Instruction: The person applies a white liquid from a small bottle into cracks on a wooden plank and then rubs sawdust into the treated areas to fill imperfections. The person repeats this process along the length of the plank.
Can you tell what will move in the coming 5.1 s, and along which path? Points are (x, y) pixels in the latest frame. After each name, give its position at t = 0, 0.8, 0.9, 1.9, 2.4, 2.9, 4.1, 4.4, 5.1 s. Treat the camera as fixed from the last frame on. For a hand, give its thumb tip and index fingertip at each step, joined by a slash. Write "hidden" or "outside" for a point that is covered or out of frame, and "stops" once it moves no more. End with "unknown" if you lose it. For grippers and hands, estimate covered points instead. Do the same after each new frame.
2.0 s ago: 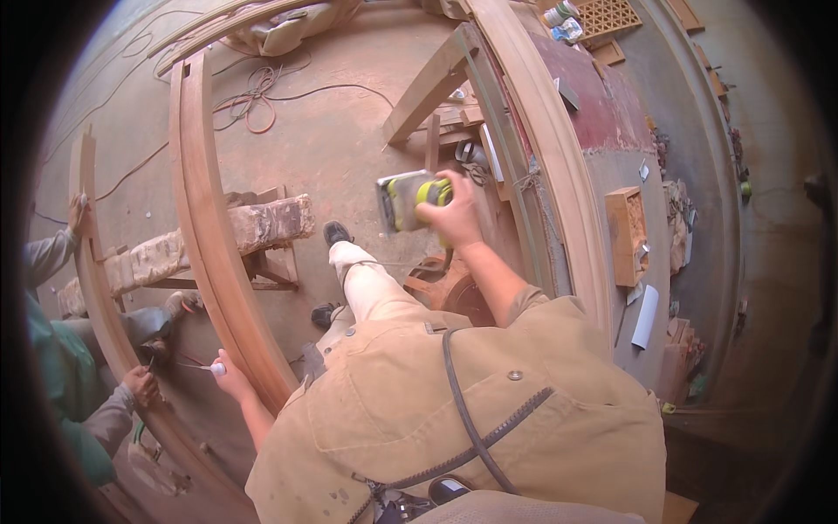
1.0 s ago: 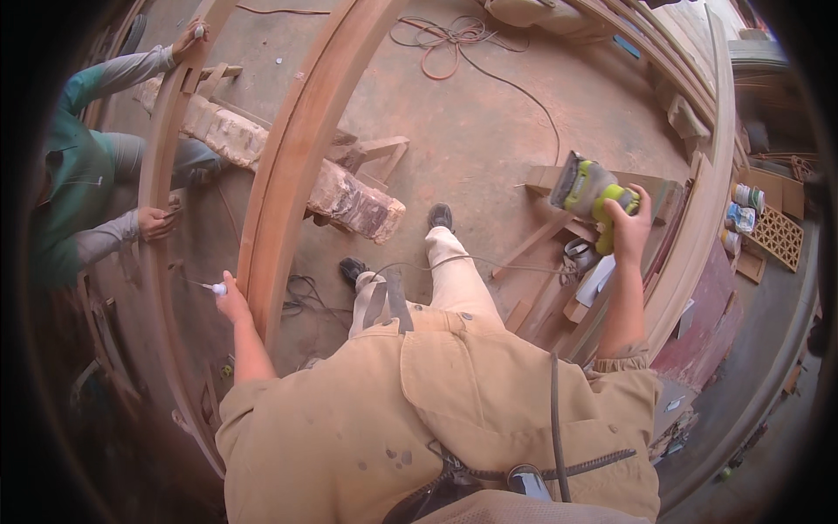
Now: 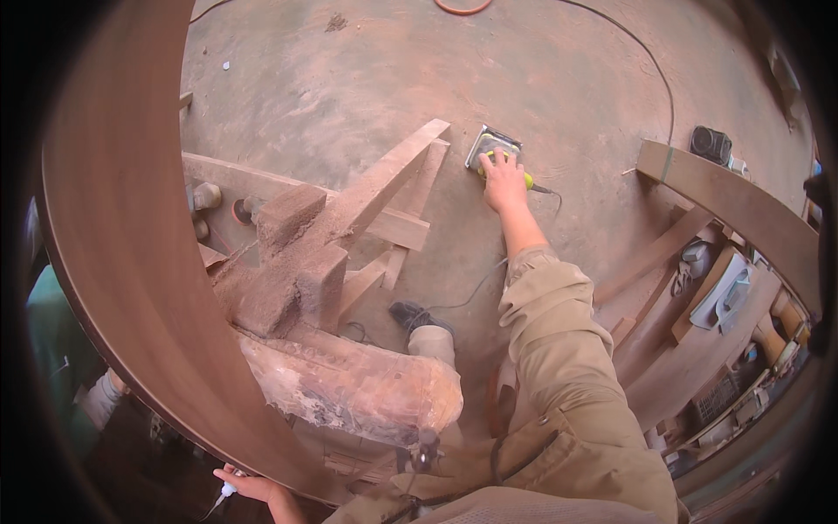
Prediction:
green and grey palm sander: (496, 156) (504, 190) (504, 190) (504, 190) (504, 190) (504, 190) hidden hidden hidden
small white glue bottle: (229, 487) hidden hidden (340, 485) (373, 456) outside (321, 489) (310, 490) (302, 496)
wooden box of sawdust: (685, 449) (685, 449) (685, 449) (685, 449) (713, 449) (783, 439) (397, 382) (372, 396) (348, 415)
round wooden barrel stool: (501, 397) (555, 433) (556, 451) hidden hidden hidden hidden hidden (465, 484)
left hand: (213, 472)/(234, 466) (177, 363)/(202, 363) (171, 348)/(198, 350) (375, 498)/(363, 476) (411, 474)/(389, 445) outside/(587, 521) (329, 493)/(307, 455) (316, 488)/(294, 459) (304, 492)/(284, 467)
right hand: (494, 180)/(482, 155) (538, 462)/(545, 449) (558, 485)/(565, 471) (680, 469)/(675, 457) (694, 479)/(689, 463) unknown

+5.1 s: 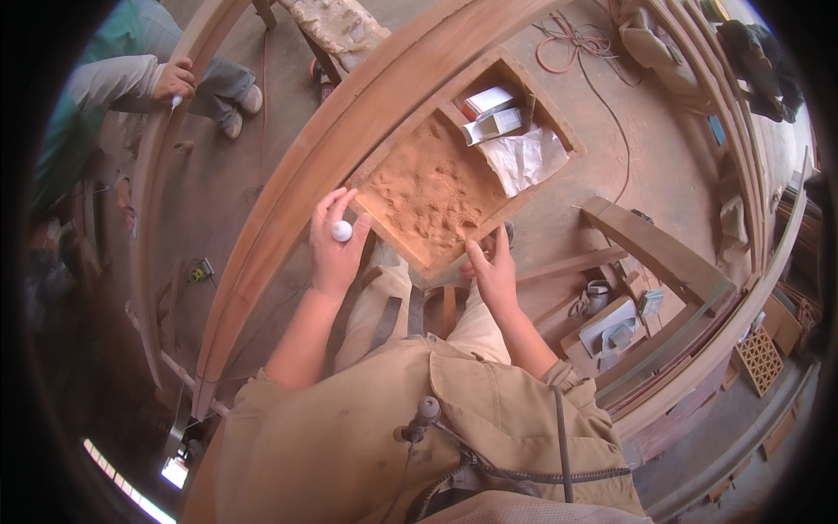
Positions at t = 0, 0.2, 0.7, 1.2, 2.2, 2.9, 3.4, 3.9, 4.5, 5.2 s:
small white glue bottle: (342, 231) (267, 207) (221, 203) (226, 209) (279, 174) (291, 143) (275, 148) (266, 165) (275, 203) (429, 195)
round wooden barrel stool: (445, 309) (445, 309) (436, 323) (425, 342) (409, 247) stops
left hand: (367, 215)/(352, 194) (287, 181)/(286, 166) (228, 176)/(240, 177) (232, 182)/(249, 180) (286, 157)/(289, 165) (294, 140)/(300, 149) (288, 139)/(287, 151) (281, 147)/(281, 150) (291, 182)/(304, 177) (448, 226)/(459, 181)
right hand: (471, 242)/(491, 221) (456, 283)/(464, 269) (418, 365)/(423, 351) (426, 351)/(429, 347) (438, 244)/(442, 231) (524, 192)/(540, 172) (498, 189)/(517, 171) (483, 205)/(515, 182) (523, 222)/(556, 199) (458, 185)/(426, 189)

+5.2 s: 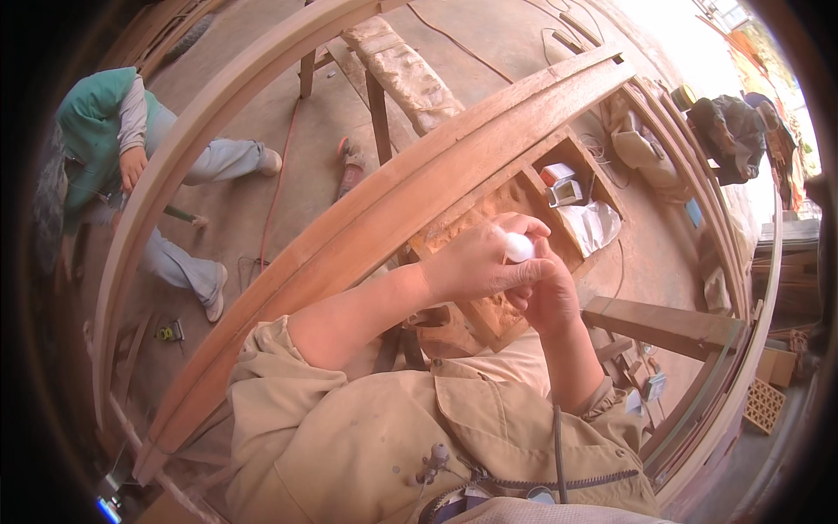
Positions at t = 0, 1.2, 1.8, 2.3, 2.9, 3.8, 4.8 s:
small white glue bottle: (519, 246) (531, 200) (531, 203) (529, 203) (530, 200) (531, 200) (537, 196)
left hand: (548, 271)/(543, 236) (501, 179)/(526, 195) (500, 179)/(525, 196) (500, 182)/(527, 194) (497, 178)/(526, 193) (496, 210)/(522, 204) (503, 205)/(525, 204)
right hand: (550, 235)/(514, 241) (497, 203)/(537, 185) (499, 201)/(534, 193) (501, 199)/(527, 186) (503, 199)/(527, 188) (506, 196)/(532, 193) (513, 190)/(536, 186)

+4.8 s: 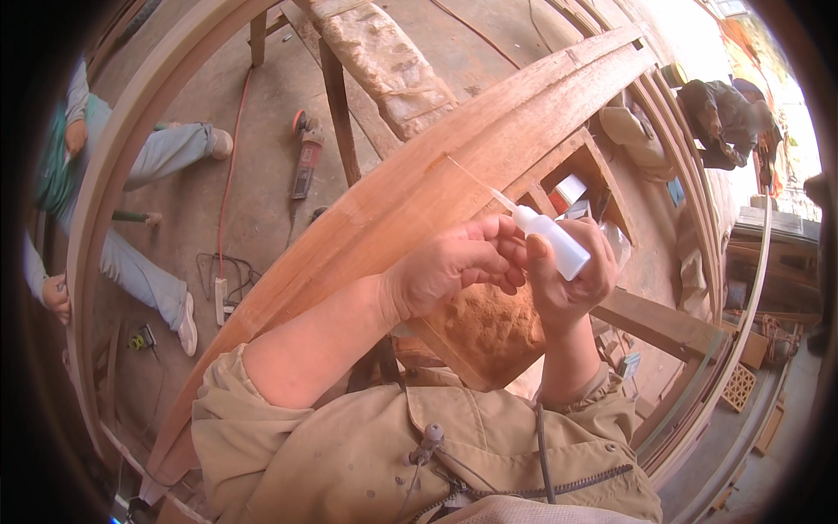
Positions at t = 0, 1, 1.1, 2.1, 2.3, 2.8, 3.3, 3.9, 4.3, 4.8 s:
small white glue bottle: (554, 244) (340, 98) (343, 98) (358, 101) (360, 100) (369, 100) (370, 101) stops
left hand: (507, 251)/(533, 241) (331, 87)/(349, 76) (330, 86)/(348, 76) (346, 84)/(366, 78) (350, 86)/(370, 79) (356, 86)/(380, 82) (358, 83)/(381, 82) (360, 84)/(383, 85) (365, 82)/(388, 86) (365, 83)/(391, 85)
right hand: (523, 234)/(552, 226) (517, 290)/(519, 286) (520, 282)/(523, 279) (430, 206)/(447, 149) (428, 208)/(447, 151) (517, 270)/(520, 258) (453, 179)/(454, 174) (445, 163)/(443, 141) (439, 158)/(448, 136) (442, 158)/(441, 137)

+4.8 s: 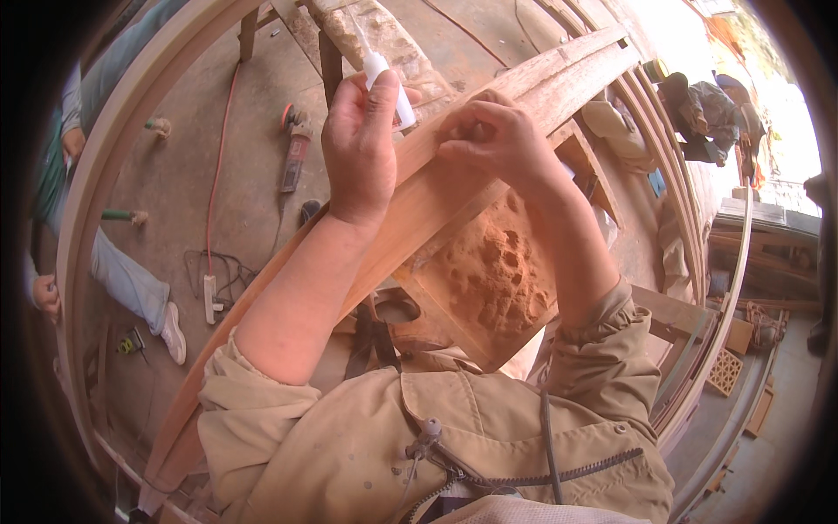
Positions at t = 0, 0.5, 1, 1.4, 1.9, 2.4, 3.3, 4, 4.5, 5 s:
right hand: (446, 147)/(445, 128) (468, 178)/(447, 141) (460, 154)/(456, 126) (448, 152)/(450, 126) (440, 156)/(449, 128) (452, 160)/(435, 144) (440, 154)/(442, 135) (448, 141)/(452, 131) (444, 155)/(447, 137) (436, 157)/(443, 137)

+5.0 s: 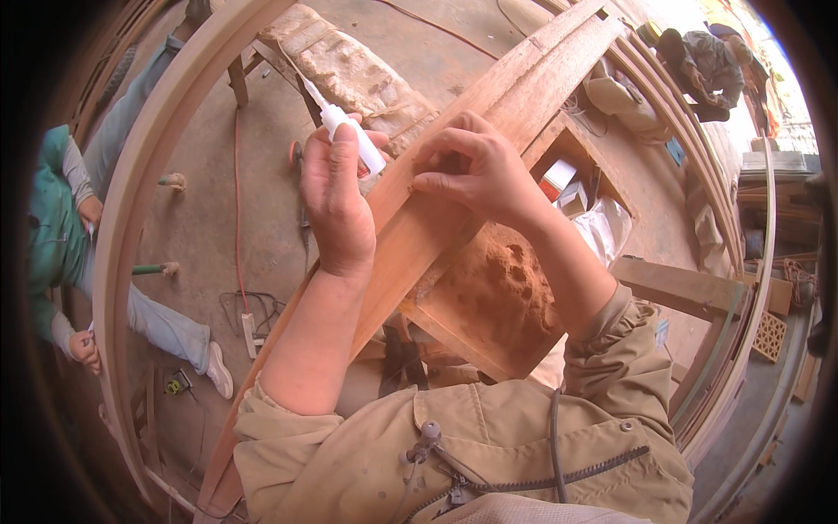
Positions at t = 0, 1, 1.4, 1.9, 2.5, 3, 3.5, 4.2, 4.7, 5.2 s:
small white glue bottle: (354, 141) (355, 140) (357, 139) (357, 139) (514, 191) (545, 252) (535, 251) (540, 244) (537, 242) (533, 250)
left hand: (339, 127)/(362, 121) (345, 127)/(362, 119) (344, 126)/(361, 118) (347, 128)/(363, 118) (400, 165)/(406, 138) (319, 132)/(328, 123) (328, 131)/(337, 122) stops
right hand: (421, 184)/(426, 162) (428, 169)/(424, 145) (417, 188)/(420, 148) (421, 169)/(427, 136) (533, 200)/(500, 203) (526, 258)/(540, 232) (513, 255)/(531, 229) (516, 247)/(535, 224) (519, 246)/(538, 220) (513, 253)/(531, 227)

